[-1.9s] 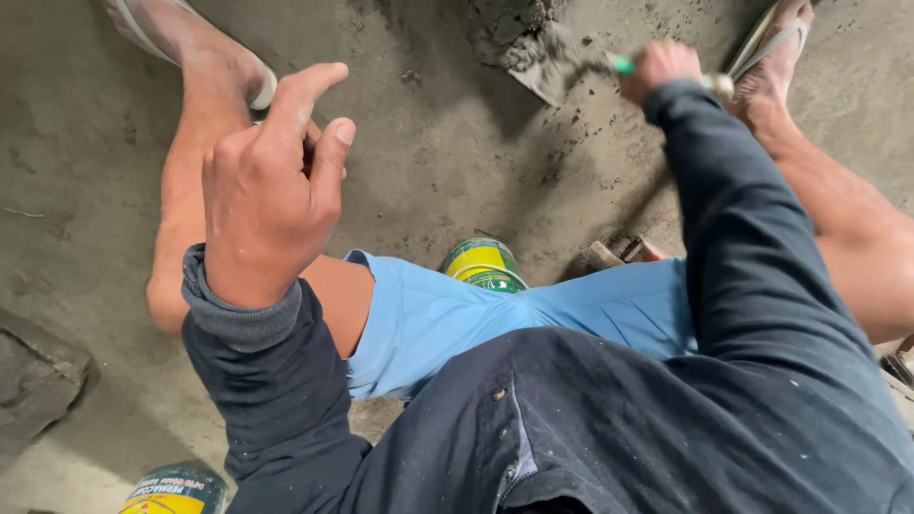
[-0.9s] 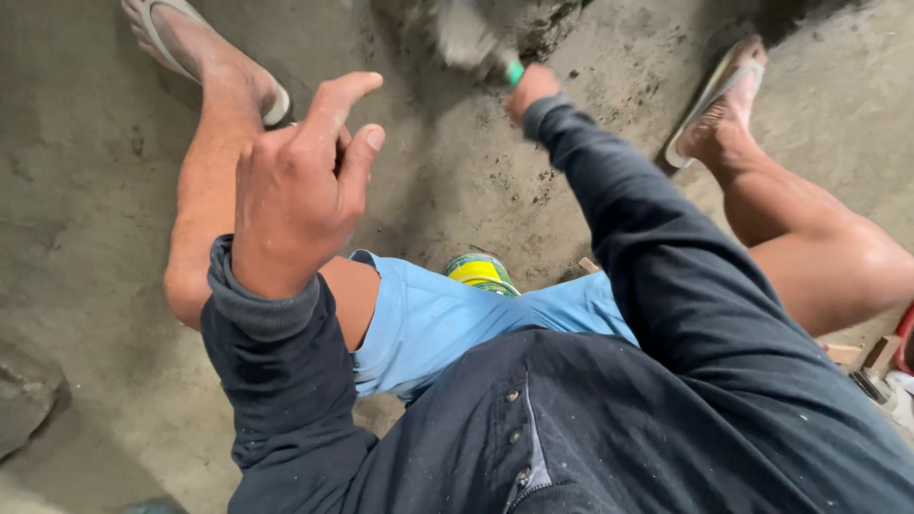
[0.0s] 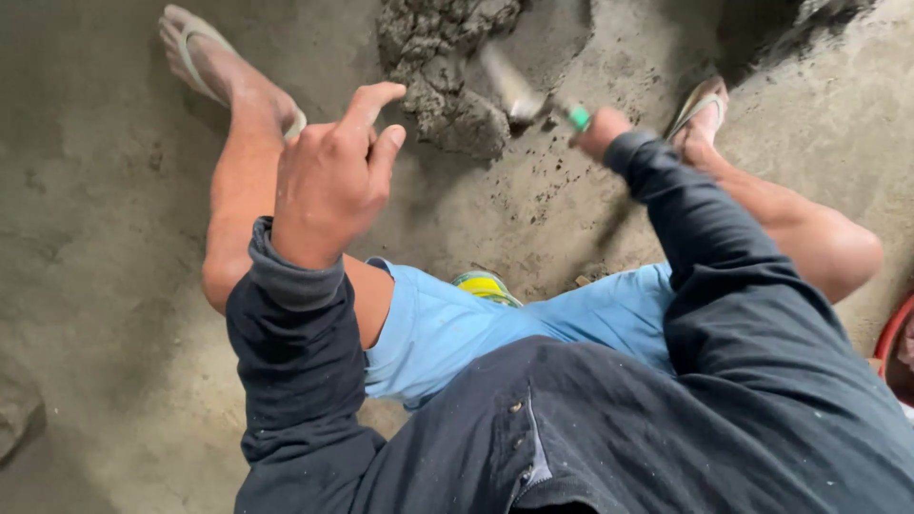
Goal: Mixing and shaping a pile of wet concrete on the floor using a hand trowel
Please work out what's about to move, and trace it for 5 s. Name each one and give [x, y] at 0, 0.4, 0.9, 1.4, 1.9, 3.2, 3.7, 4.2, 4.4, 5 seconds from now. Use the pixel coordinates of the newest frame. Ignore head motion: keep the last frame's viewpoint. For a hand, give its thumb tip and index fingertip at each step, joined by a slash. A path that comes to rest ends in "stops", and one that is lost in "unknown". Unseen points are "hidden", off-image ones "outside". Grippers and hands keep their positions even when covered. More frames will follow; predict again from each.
hand trowel with green handle: [546, 104] [479, 55] [539, 18] [588, 19] [524, 107] [539, 72] outside outside [522, 43] outside
left hand: [393, 133]/[395, 92] [378, 120]/[377, 72] [391, 126]/[392, 86] [429, 145]/[428, 127] [437, 99]/[447, 84] [414, 122]/[417, 87] [413, 98]/[406, 52] [432, 86]/[428, 41] [427, 99]/[423, 49] [448, 104]/[447, 54]
right hand: [566, 143]/[592, 141] [513, 96]/[517, 91] [553, 71]/[562, 64] [600, 82]/[611, 76] [521, 129]/[541, 135] [560, 101]/[580, 104] outside outside [579, 44]/[581, 42] [566, 23]/[571, 19]

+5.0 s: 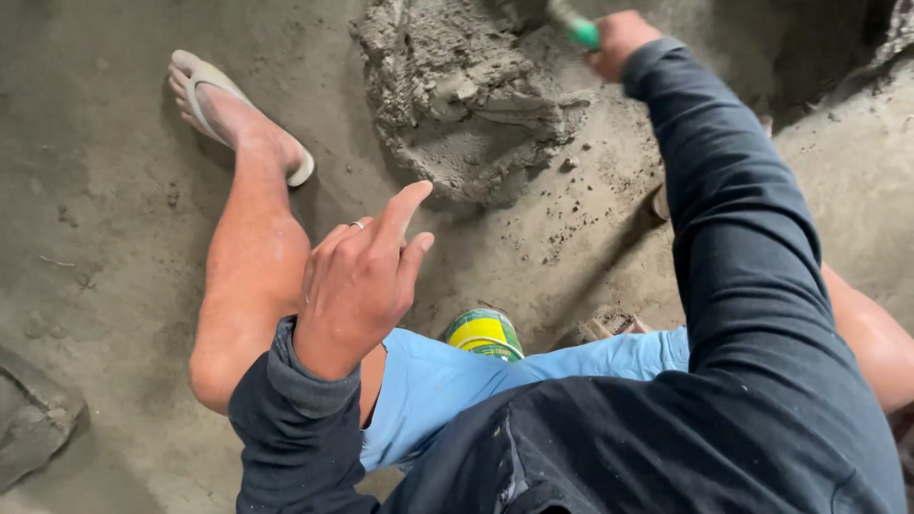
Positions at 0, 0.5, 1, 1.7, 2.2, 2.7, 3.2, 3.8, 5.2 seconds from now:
hand trowel with green handle: [561, 14] [616, 82] [592, 68] [626, 50] [610, 69] [655, 161] [513, 129] [503, 134] [51, 430]
left hand: [422, 236]/[422, 184] [424, 265]/[430, 215] [429, 251]/[446, 208] [422, 258]/[433, 213] [436, 266]/[449, 213] [418, 296]/[427, 243] [410, 292]/[420, 243] [473, 235]/[490, 232] [14, 435]/[24, 435]
right hand: [594, 58]/[601, 52] [623, 122]/[635, 119] [630, 92]/[630, 67] [634, 86]/[646, 84] [605, 118]/[634, 120] [629, 212]/[637, 223] [502, 170]/[519, 179] [478, 166]/[492, 185] [591, 93]/[604, 115]

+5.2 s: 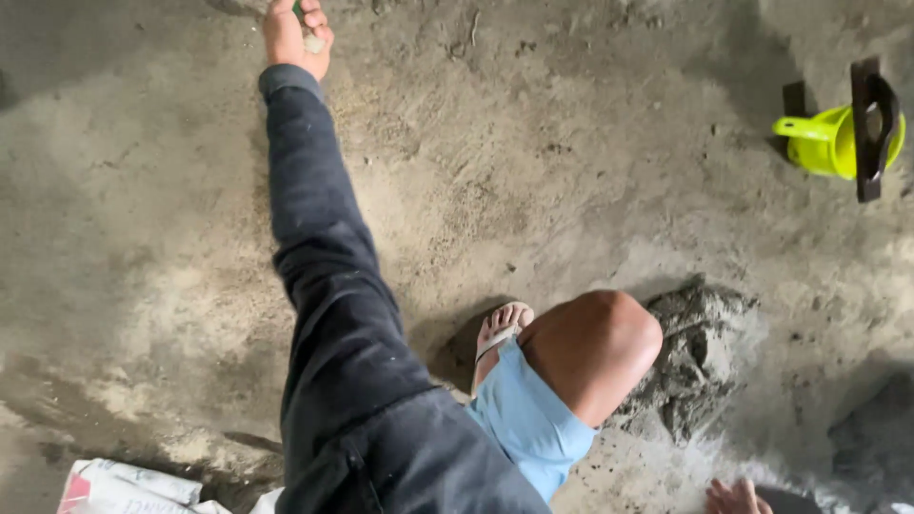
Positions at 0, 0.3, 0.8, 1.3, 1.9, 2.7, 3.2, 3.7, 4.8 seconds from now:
hand trowel with green handle: [307, 26] [410, 37] [810, 472] [576, 478] [685, 389] [775, 311] hidden hidden [720, 457]
left hand: outside [423, 61]/[407, 63] outside/[791, 465] [760, 446]/[738, 423] [709, 414]/[700, 388] [794, 331]/[715, 319] unknown
right hand: [749, 474]/[728, 483] [715, 428]/[709, 437] [761, 466]/[746, 444] outside [652, 398]/[639, 413] [740, 414]/[717, 419] [728, 434]/[723, 429] [726, 462]/[713, 474] [681, 467]/[671, 474]

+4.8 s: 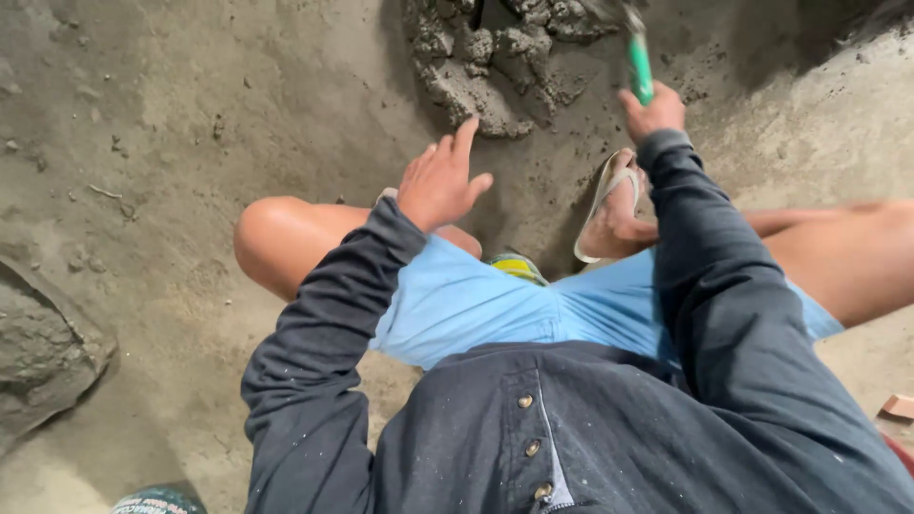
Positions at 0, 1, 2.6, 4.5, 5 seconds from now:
hand trowel with green handle: [633, 29] [517, 37] hidden [549, 70] [557, 75]
left hand: [488, 180]/[475, 117] [512, 87]/[524, 113] unknown
right hand: [622, 91]/[633, 101] [548, 74]/[520, 119] [524, 87]/[550, 93] [522, 110]/[531, 99] [557, 159]/[572, 152]

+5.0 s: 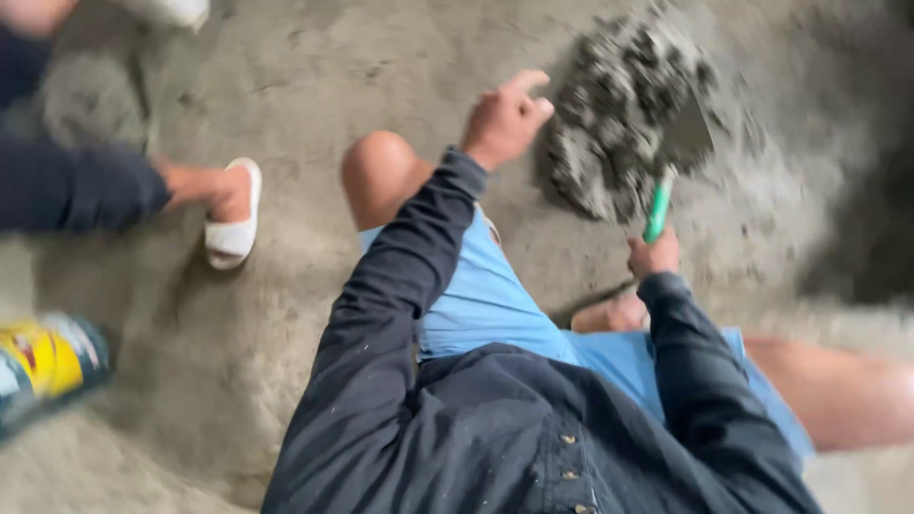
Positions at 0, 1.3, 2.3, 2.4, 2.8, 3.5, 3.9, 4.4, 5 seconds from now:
hand trowel with green handle: [670, 171] [756, 198] [649, 202] [678, 209] [657, 188] [643, 143] [671, 130] [665, 146] [633, 209]
left hand: [543, 103]/[543, 78] [549, 48]/[551, 42] [600, 81]/[602, 75] [587, 81]/[589, 76] [590, 83]/[591, 76] [566, 51]/[571, 55] [532, 18]/[543, 35] [552, 32]/[556, 41] [541, 30]/[538, 55]
right hand: [631, 236]/[645, 238] [694, 229]/[701, 231] [601, 250]/[604, 254] [623, 253]/[625, 256] [622, 244]/[624, 244] [599, 198]/[607, 204] [641, 197]/[653, 201] [656, 211]/[674, 209] [651, 254]/[670, 267]

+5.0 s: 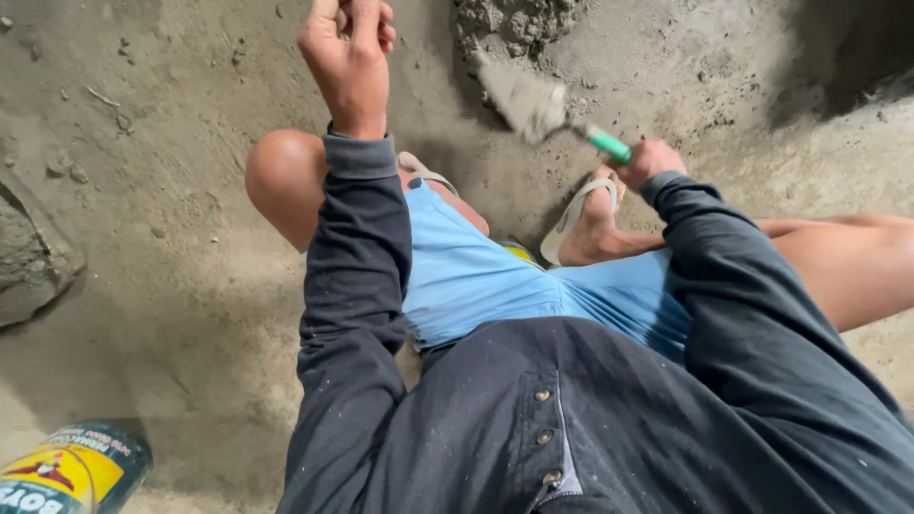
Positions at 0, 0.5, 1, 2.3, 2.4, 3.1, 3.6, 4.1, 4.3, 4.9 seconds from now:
hand trowel with green handle: [571, 124] [530, 57] [558, 52] [571, 32] [561, 54] [562, 124] [506, 51] [493, 59] [493, 59] [514, 22]
left hand: outside/[379, 24] outside/[366, 16] outside/[356, 3] [359, 31]/[370, 36] [372, 30]/[379, 31] [404, 40]/[410, 35] [510, 73]/[494, 83] [518, 111]/[503, 131] [516, 120]/[503, 137] [523, 102]/[502, 124]
right hand: [604, 166]/[627, 171] [531, 113]/[561, 120] [534, 117]/[555, 138] [563, 71]/[564, 103] [575, 90]/[595, 118] [590, 165]/[601, 165] [528, 89]/[518, 112] [576, 90]/[548, 115] [601, 84]/[572, 106] outside/[716, 11]

